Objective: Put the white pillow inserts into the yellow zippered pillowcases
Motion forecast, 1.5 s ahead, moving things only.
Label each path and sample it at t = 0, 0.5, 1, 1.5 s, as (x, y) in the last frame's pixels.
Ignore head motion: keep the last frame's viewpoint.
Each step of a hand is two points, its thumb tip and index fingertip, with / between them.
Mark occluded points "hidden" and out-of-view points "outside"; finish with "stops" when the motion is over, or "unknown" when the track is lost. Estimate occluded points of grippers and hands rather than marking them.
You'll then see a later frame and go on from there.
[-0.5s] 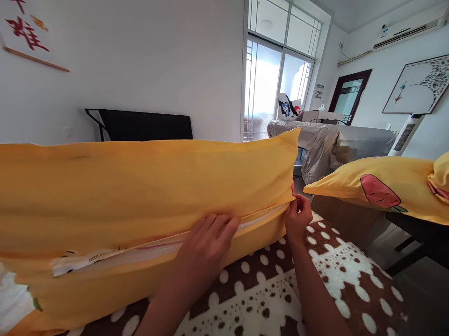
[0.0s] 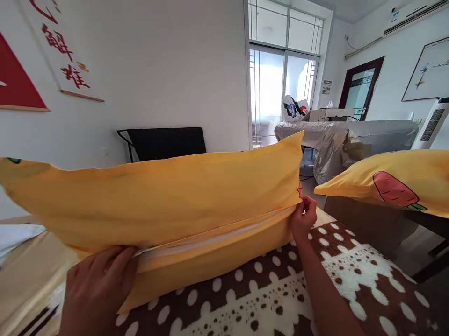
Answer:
yellow pillow with rabbit print: (175, 217) (186, 287) (202, 292) (203, 292)
left hand: (135, 254)/(137, 250) (27, 204)/(44, 212) (82, 293)/(94, 296) (136, 265)/(141, 267)
right hand: (300, 200)/(299, 198) (289, 176)/(287, 177) (279, 210)/(276, 211) (257, 215)/(252, 206)

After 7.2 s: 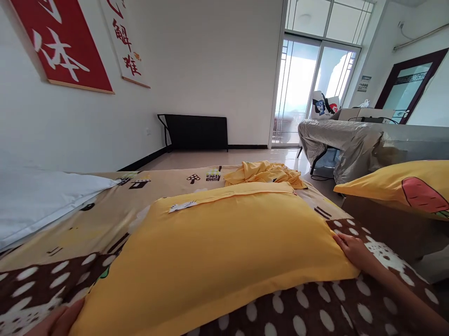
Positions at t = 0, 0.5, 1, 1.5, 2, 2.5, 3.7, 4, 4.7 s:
yellow pillow with rabbit print: (221, 250) (205, 234) (221, 274) (231, 257) (229, 260) (229, 256) (227, 258) (232, 258) (227, 251)
right hand: (333, 236)/(335, 246) (345, 207)/(348, 215) (295, 202)/(291, 198) (255, 204)/(253, 198) (293, 206)/(287, 199) (271, 253)/(260, 225) (301, 239)/(289, 223) (316, 217)/(314, 223) (267, 202)/(266, 195)

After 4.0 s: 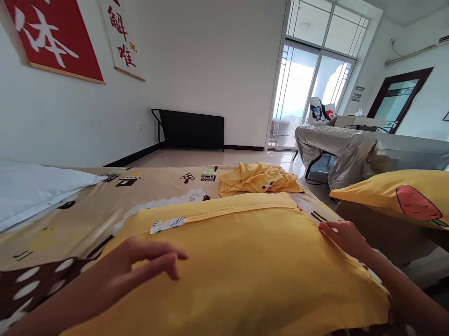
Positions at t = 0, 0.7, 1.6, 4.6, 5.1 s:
yellow pillow with rabbit print: (228, 263) (223, 256) (224, 251) (233, 258) (227, 256)
left hand: (185, 235)/(188, 247) (191, 221)/(191, 208) (200, 237)/(206, 229) unknown
right hand: (316, 222)/(313, 228) (266, 205)/(265, 198) (269, 218)/(264, 218) (347, 229)/(343, 241) (316, 202)/(308, 206)

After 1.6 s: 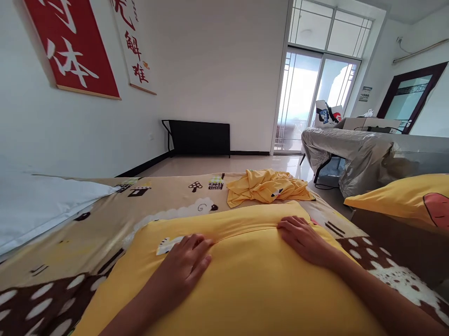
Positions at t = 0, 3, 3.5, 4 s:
yellow pillow with rabbit print: (235, 271) (245, 278) (238, 275) (232, 276)
right hand: (282, 233)/(277, 232) (373, 248)/(368, 261) (333, 215)/(323, 219) (323, 226)/(318, 230)

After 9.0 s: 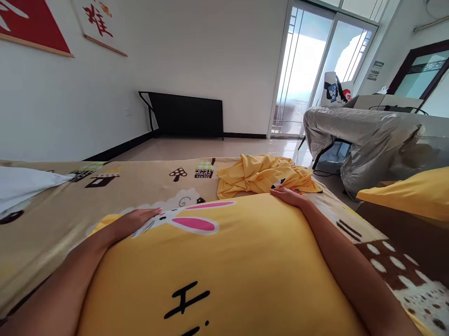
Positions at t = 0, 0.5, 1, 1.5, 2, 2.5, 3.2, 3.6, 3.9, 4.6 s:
yellow pillow with rabbit print: (224, 271) (221, 273) (220, 266) (221, 265) (213, 274) stops
right hand: (271, 191)/(271, 200) (286, 194)/(281, 195) (289, 199)/(284, 198) (294, 194)/(291, 197) (231, 188)/(233, 187) (212, 219)/(207, 209) (215, 217)/(209, 208) (215, 218)/(209, 209) (214, 218)/(209, 209) (227, 210)/(218, 207)

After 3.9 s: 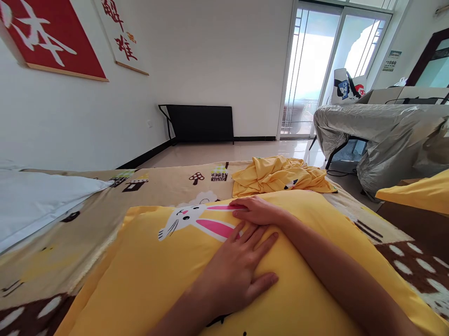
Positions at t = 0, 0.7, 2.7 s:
yellow pillow with rabbit print: (235, 266) (235, 266) (235, 253)
left hand: (278, 279)/(282, 236) (254, 266)/(273, 233) (143, 212)/(142, 218)
right hand: (234, 214)/(228, 207) (244, 208)/(236, 205) (324, 185)/(325, 189)

